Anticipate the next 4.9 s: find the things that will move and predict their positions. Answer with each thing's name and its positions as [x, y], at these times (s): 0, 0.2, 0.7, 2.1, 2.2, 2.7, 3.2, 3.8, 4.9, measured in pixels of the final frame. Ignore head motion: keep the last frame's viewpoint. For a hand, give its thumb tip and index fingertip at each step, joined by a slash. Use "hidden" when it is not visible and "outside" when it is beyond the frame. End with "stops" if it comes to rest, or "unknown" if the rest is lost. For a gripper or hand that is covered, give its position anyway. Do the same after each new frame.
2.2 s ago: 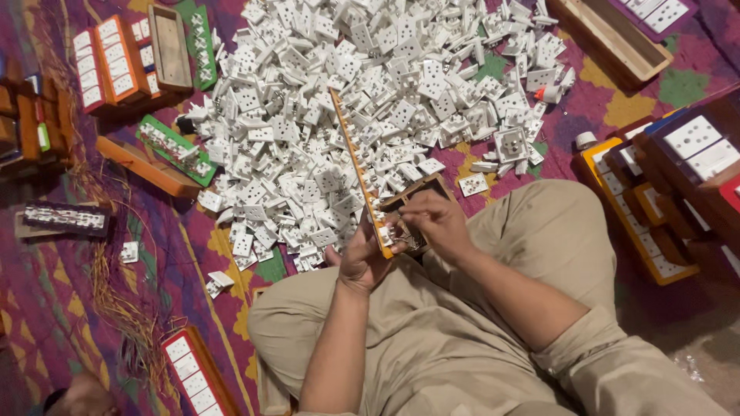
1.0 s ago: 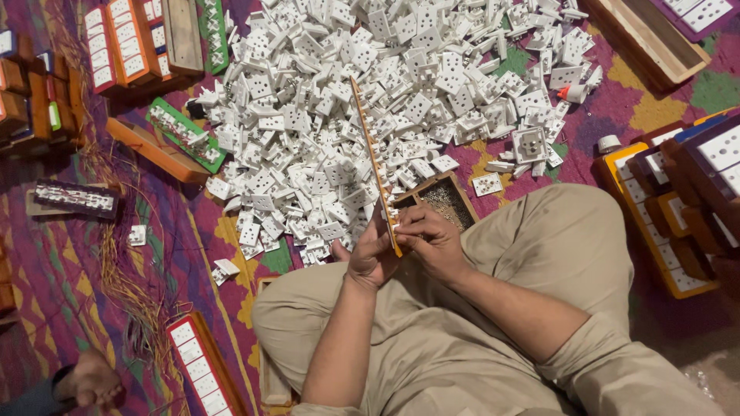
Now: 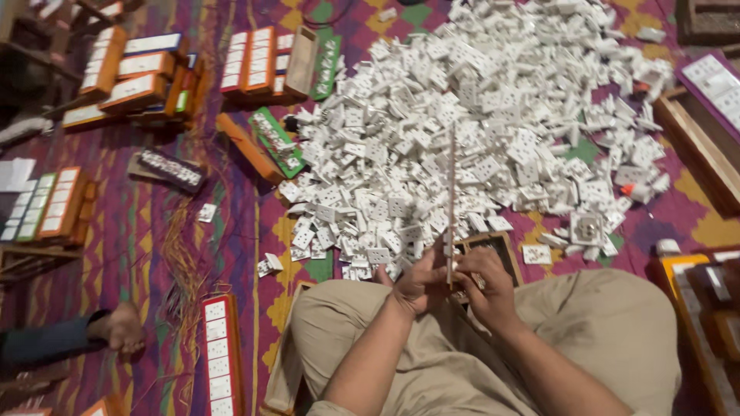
left hand: [445, 271]/[453, 232] [447, 267]/[457, 230] [451, 257]/[460, 216] [456, 258]/[463, 217] [457, 259]/[462, 218] [455, 260]/[463, 220] [457, 262]/[466, 221] stops
right hand: [458, 276]/[459, 267] [463, 273]/[462, 265] [464, 263]/[468, 254] [468, 263]/[470, 253] [468, 265]/[471, 256] [469, 269]/[471, 259] [474, 268]/[473, 258] [472, 270]/[475, 263] [472, 269]/[475, 265]

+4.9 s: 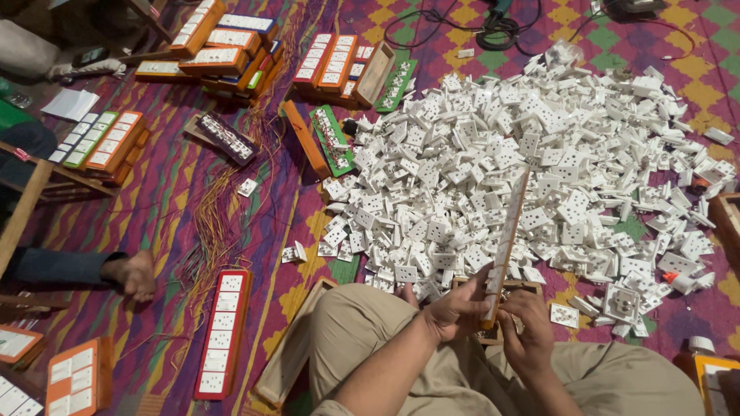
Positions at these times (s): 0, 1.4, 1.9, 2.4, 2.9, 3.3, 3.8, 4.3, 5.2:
yellow switchboard panel with white sockets: [506, 247] [500, 246] [500, 246] [495, 240] [486, 250] [483, 290] [466, 333] [460, 356] [467, 355]
left hand: [487, 306]/[500, 264] [485, 309]/[495, 268] [483, 308]/[492, 269] [488, 302]/[485, 256] [468, 297]/[468, 266] [529, 307]/[537, 263] [523, 283]/[523, 291] [473, 288]/[481, 294] [474, 281]/[486, 288]
right hand: [499, 312]/[503, 310] [513, 340]/[521, 322] [507, 345]/[512, 314] [504, 322]/[523, 306] [561, 285]/[551, 276] [575, 269]/[561, 269] [523, 246]/[519, 258] [508, 312]/[510, 298] [515, 319]/[511, 315]

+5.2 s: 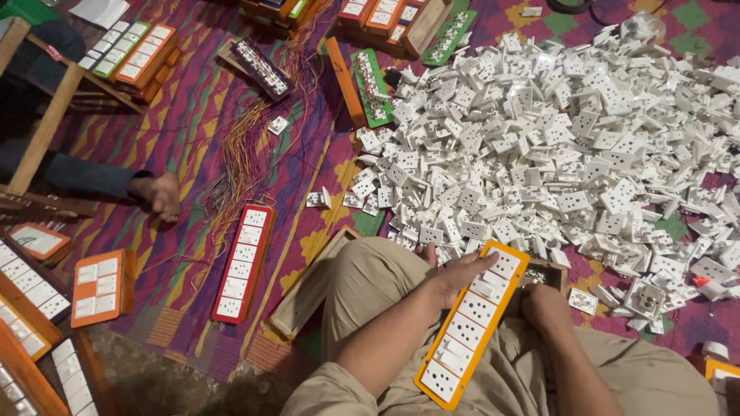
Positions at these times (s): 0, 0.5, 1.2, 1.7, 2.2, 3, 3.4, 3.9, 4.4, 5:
yellow switchboard panel with white sockets: [473, 324] [466, 310] [464, 301] [464, 316] [465, 321] [480, 322] [470, 329] [459, 336] [463, 334] [494, 290]
left hand: [495, 255]/[504, 263] [475, 232]/[488, 240] [472, 226]/[497, 242] [481, 229]/[502, 250] [482, 238]/[504, 258] [496, 234]/[514, 248] [485, 250]/[507, 270] [487, 280]/[486, 266] [496, 274]/[496, 263] [534, 261]/[528, 249]
right hand: [526, 297]/[522, 294] [525, 294]/[521, 294] [488, 282]/[488, 271] [468, 285]/[467, 275] [470, 293]/[471, 282] [489, 293]/[490, 278] [552, 290]/[550, 282] [500, 290]/[506, 285] [507, 289]/[506, 276] [506, 260]/[511, 248]

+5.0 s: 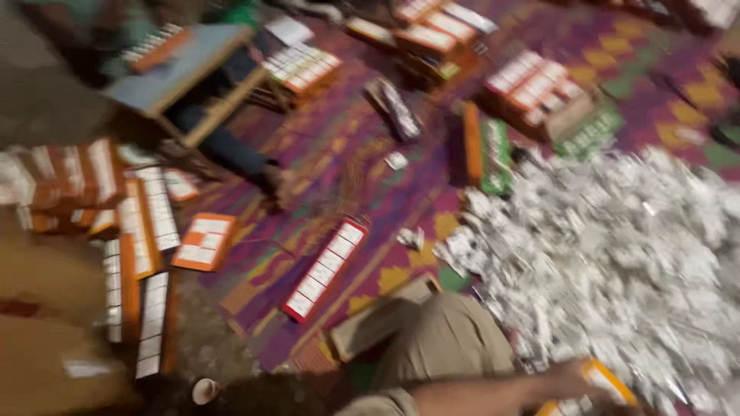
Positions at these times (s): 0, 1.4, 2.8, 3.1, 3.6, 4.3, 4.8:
yellow switchboard panel with white sockets: [567, 407] outside outside outside outside outside outside
left hand: [629, 395]/[622, 378] [592, 392]/[592, 382] [618, 406]/[609, 385] [618, 409]/[610, 385] [617, 401]/[605, 376] [597, 377]/[594, 369] [588, 380]/[601, 376]
right hand: [596, 379]/[606, 368] [598, 415]/[606, 404] [610, 412]/outside outside [607, 415]/outside outside outside/[613, 411]

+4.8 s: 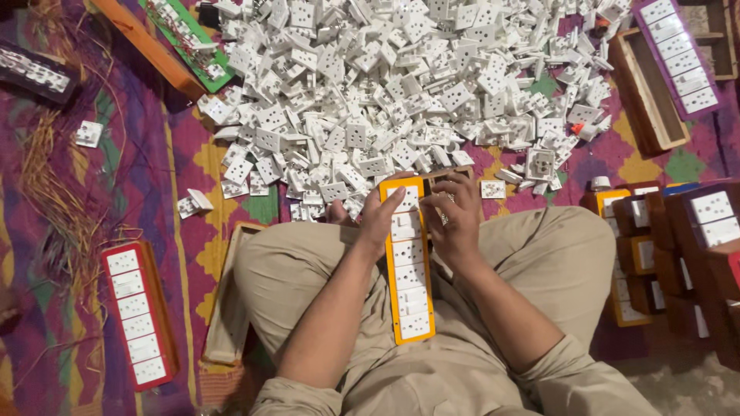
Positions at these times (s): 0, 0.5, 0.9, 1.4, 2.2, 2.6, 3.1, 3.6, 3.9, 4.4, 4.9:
yellow switchboard panel with white sockets: [407, 261] [412, 261] [415, 257] [410, 245] [391, 255] [380, 257] [401, 256] [415, 255] [403, 254] [395, 260] [392, 276]
left hand: [404, 189]/[410, 176] [415, 190]/[418, 177] [416, 184]/[421, 173] [408, 180]/[402, 167] [386, 184]/[386, 186] [374, 185]/[382, 190] [394, 167]/[397, 188] [400, 168]/[410, 187] [384, 173]/[394, 190] [385, 180]/[399, 198] [386, 201]/[401, 212]
right hand: [426, 208]/[425, 201] [426, 202]/[424, 193] [423, 207]/[421, 192] [422, 211]/[421, 205] [455, 208]/[452, 201] [421, 193]/[424, 195] [412, 186]/[412, 178] [414, 191]/[416, 194] [420, 193]/[423, 190] [430, 184]/[430, 179] [410, 205]/[412, 196]

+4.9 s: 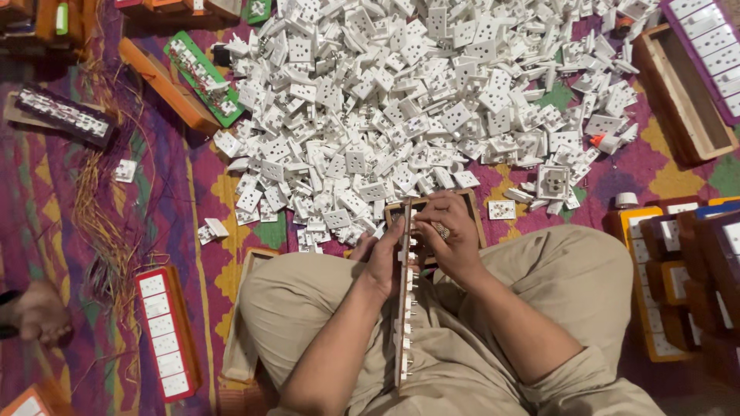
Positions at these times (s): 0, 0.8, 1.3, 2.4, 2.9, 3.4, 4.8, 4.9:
yellow switchboard panel with white sockets: [406, 295] [402, 295] [413, 282] [417, 274] [418, 256] [424, 260] [424, 250] [430, 252]
left hand: [398, 220]/[415, 230] [399, 217]/[417, 224] [417, 204]/[435, 196] [418, 197]/[437, 205] [418, 192]/[438, 199] [430, 200]/[438, 203] [417, 181]/[430, 198] [427, 187]/[439, 200]
right hand: [419, 225]/[421, 216] [414, 220]/[417, 214] [428, 207]/[432, 201] [430, 203]/[433, 197] [429, 202]/[431, 193] [445, 187]/[448, 185] [459, 199]/[460, 193] [453, 205]/[453, 202]

